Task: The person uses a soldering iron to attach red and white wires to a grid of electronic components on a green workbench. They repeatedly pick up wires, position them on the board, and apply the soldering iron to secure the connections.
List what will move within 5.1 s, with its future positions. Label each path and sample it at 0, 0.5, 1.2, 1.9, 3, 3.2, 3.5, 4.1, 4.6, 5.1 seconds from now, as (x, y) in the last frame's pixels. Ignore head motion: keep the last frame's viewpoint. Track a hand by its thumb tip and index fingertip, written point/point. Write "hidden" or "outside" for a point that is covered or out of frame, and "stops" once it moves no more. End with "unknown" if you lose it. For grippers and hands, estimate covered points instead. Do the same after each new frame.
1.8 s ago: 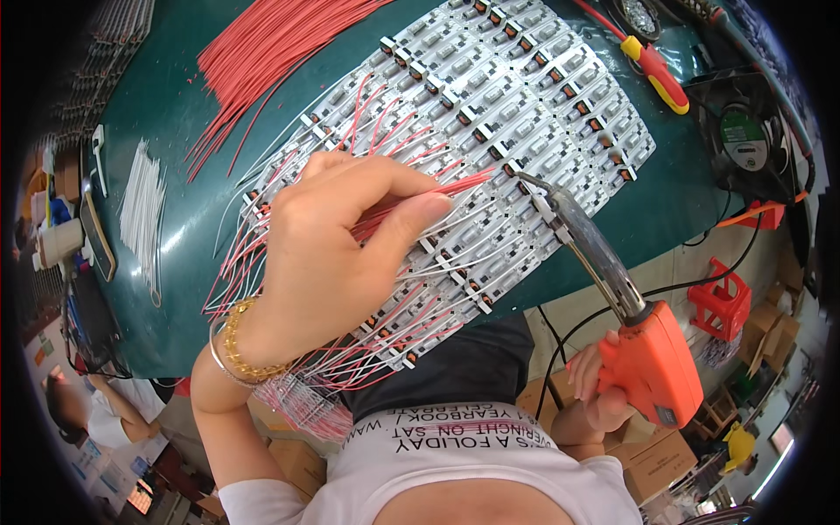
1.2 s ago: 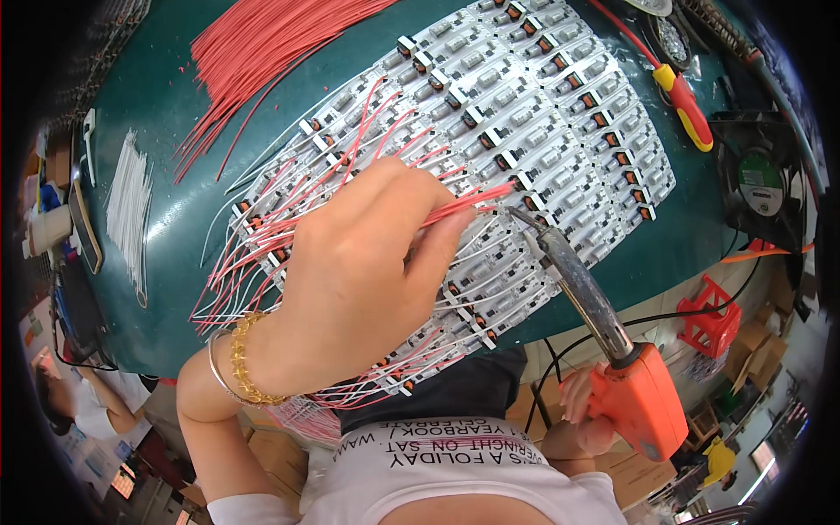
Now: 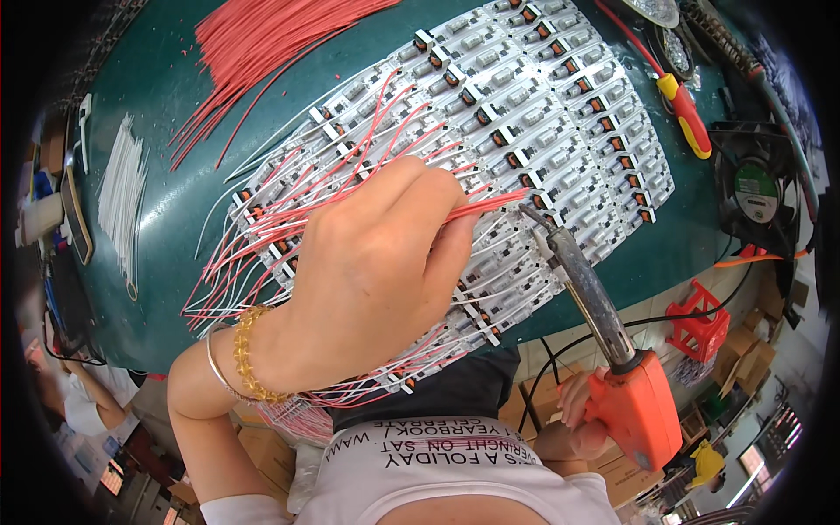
orange soldering gun: (625, 370) (766, 163) (635, 378) (633, 386) (652, 388) (656, 388) (655, 385) (649, 381) (658, 373) (673, 364)
small bunch of red wires: (455, 213) (441, 200) (470, 234) (479, 232) (440, 226) (422, 216) (405, 198) (324, 187) (402, 235) (404, 245)
left hand: (451, 211)/(453, 213) (458, 209)/(456, 200) (463, 239)/(459, 235) (463, 230)/(463, 228) (442, 222)/(437, 219) (426, 212)/(423, 211) (407, 196)/(407, 202) (360, 200)/(353, 203) (410, 247)/(403, 240) (407, 252)/(404, 245)
right hand: (573, 429)/(582, 389) (733, 209)/(721, 178) (597, 453)/(604, 368) (585, 440)/(581, 404) (616, 464)/(621, 380) (616, 461)/(622, 379) (614, 463)/(620, 380) (617, 453)/(617, 371) (625, 448)/(625, 366) (637, 439)/(635, 356)

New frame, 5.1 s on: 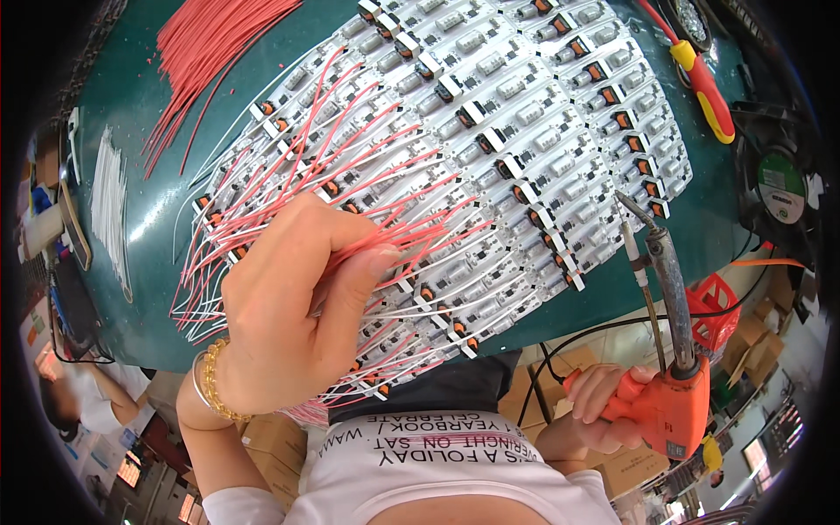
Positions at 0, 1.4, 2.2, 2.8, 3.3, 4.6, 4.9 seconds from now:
orange soldering gun: (677, 375) (672, 383) (658, 401) (625, 383) (631, 386) (630, 396) (631, 401)
small bunch of red wires: (367, 244) (358, 230) (423, 260) (473, 252) (469, 250) hidden (487, 262)
left hand: (373, 250)/(365, 245) (373, 243)/(354, 235) (408, 263)/(407, 260) (444, 250)/(445, 258) (441, 247)/(441, 256) unknown
right hand: (631, 453)/(637, 363) (626, 455)/(635, 369) (607, 470)/(621, 392) (562, 426)/(567, 421) (564, 423)/(574, 418) (577, 450)/(576, 431) (584, 475)/(602, 388)

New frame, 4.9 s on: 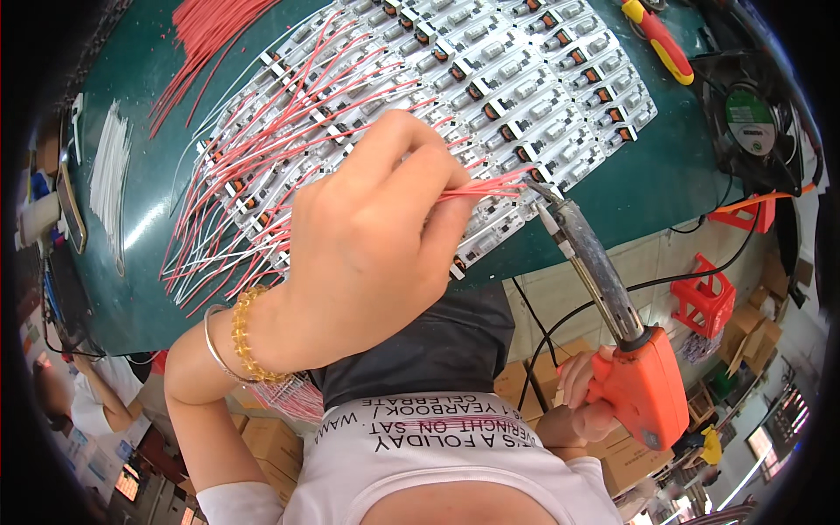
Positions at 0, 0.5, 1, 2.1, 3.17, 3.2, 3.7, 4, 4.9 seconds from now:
orange soldering gun: (633, 352) (634, 358) (625, 354) (631, 355) (629, 367) (632, 373) (623, 369) (648, 354) (636, 365)
small bunch of red wires: (465, 192) (467, 212) (468, 216) (466, 209) (479, 241) (487, 239) (472, 249) (448, 312) (491, 268)
left hand: (443, 195)/(446, 188) (454, 212)/(458, 205) (455, 209)/(458, 203) (445, 205)/(451, 198) (460, 243)/(468, 249) (462, 244)/(470, 249) (455, 252)/(464, 252) (435, 306)/(438, 307) (478, 277)/(482, 274)
right hand: (593, 439)/(600, 341) (595, 436)/(594, 363) (572, 416)/(574, 404) (585, 428)/(594, 354) (597, 448)/(597, 370) (596, 449)/(596, 373) (593, 439)/(591, 354) (607, 430)/(605, 345) (601, 435)/(601, 353)

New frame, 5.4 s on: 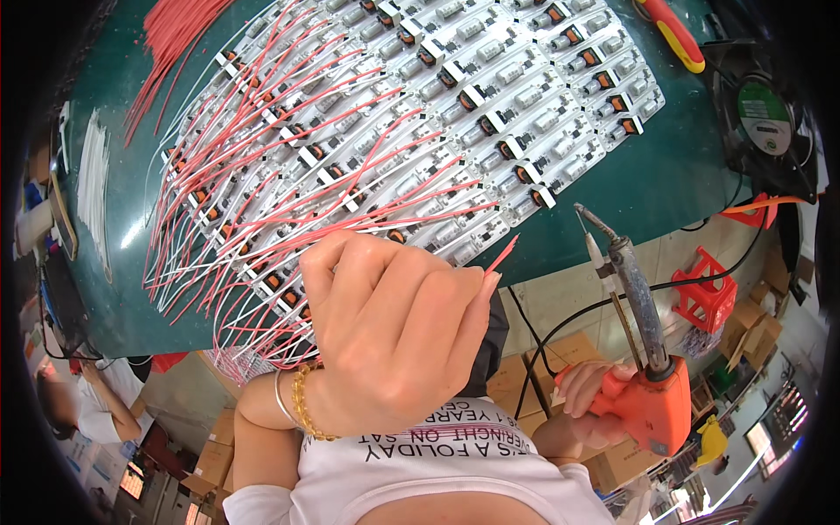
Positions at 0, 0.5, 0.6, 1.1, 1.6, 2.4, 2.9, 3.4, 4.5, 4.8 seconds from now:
orange soldering gun: (655, 375) (638, 384) (627, 382) (604, 378) (607, 380) (644, 357) (735, 185) (659, 177) (604, 156) (591, 171)
small bunch of red wires: (488, 270) (482, 262) (480, 259) (479, 255) (487, 257) (470, 276) (231, 260) (244, 71) (311, 21) (311, 22)
white circuit board panel: (404, 131) (404, 131) (404, 131) (404, 131) (404, 131) (404, 131) (397, 125) (344, 177) stops
left hand: (462, 277)/(469, 280) (456, 269)/(464, 274) (454, 264)/(463, 272) (455, 262)/(465, 272) (461, 263)/(468, 272) (467, 282)/(475, 260) (231, 255)/(223, 247) (241, 71)/(248, 77) (310, 30)/(296, 37) (310, 30)/(296, 36)
right hand: (615, 446)/(620, 361) (598, 448)/(593, 376) (590, 446)/(581, 390) (558, 425)/(573, 380) (564, 435)/(569, 391) (604, 426)/(607, 334) (714, 289)/(663, 172) (651, 302)/(596, 202) (562, 306)/(579, 216) (513, 298)/(574, 216)

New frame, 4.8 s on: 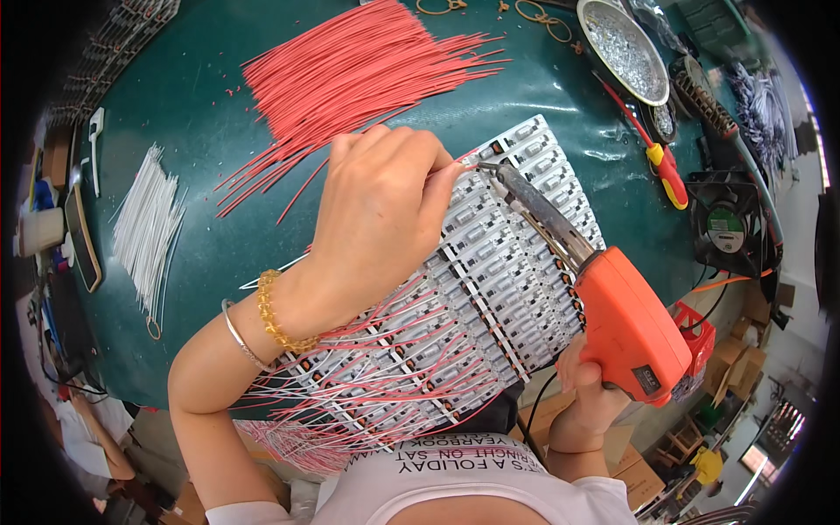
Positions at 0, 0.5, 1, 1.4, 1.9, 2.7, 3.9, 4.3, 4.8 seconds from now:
orange soldering gun: (609, 289) (626, 298) (624, 305) (615, 307) (632, 317) (624, 331) (635, 342) (621, 331) (622, 342)
small bunch of red wires: (454, 165) (454, 164) (463, 187) (462, 188) (466, 195) (475, 203) (485, 215) (489, 220) (492, 219)
left hand: (452, 172)/(440, 174) (456, 167)/(441, 168) (471, 190)/(455, 198) (466, 187)/(452, 197) (474, 196)/(464, 198) (475, 207)/(466, 206) (480, 226)/(467, 225) (479, 227)/(473, 230) (480, 225)/(474, 228)
right hand: (564, 370)/(593, 314) (591, 381)/(606, 314) (595, 390)/(605, 323) (570, 383)/(595, 335) (609, 399)/(608, 325) (589, 406)/(602, 337) (608, 418)/(602, 341) (604, 402)/(591, 344) (596, 411)/(595, 340)

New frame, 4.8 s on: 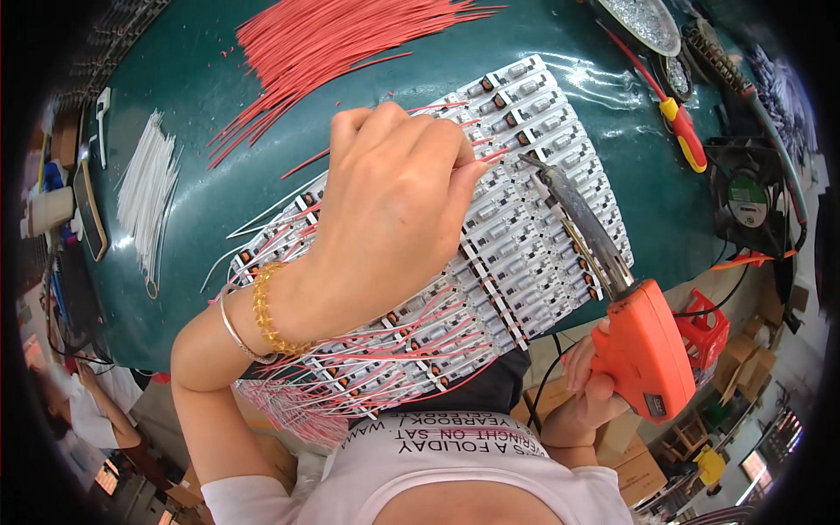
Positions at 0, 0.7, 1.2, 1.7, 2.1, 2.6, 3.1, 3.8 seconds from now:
orange soldering gun: (634, 312) (628, 323) (632, 335) (636, 341) (616, 339) (620, 337) (678, 354) (704, 345)
small bunch of red wires: (482, 160) (498, 179) (500, 177) (511, 202) stops
left hand: (469, 168)/(461, 169) (483, 186)/(472, 198) (483, 184)/(468, 199) (492, 206)/(481, 220) (490, 205)/(476, 218) (494, 203)/(480, 219) (488, 204)/(474, 223) (488, 208)/(479, 219)
right hand: (601, 390)/(604, 310) (592, 402)/(596, 328) (580, 406)/(604, 337) (621, 399)/(610, 333) (570, 412)/(575, 355) (577, 402)/(599, 343) (629, 420)/(652, 329) (670, 420)/(671, 326)

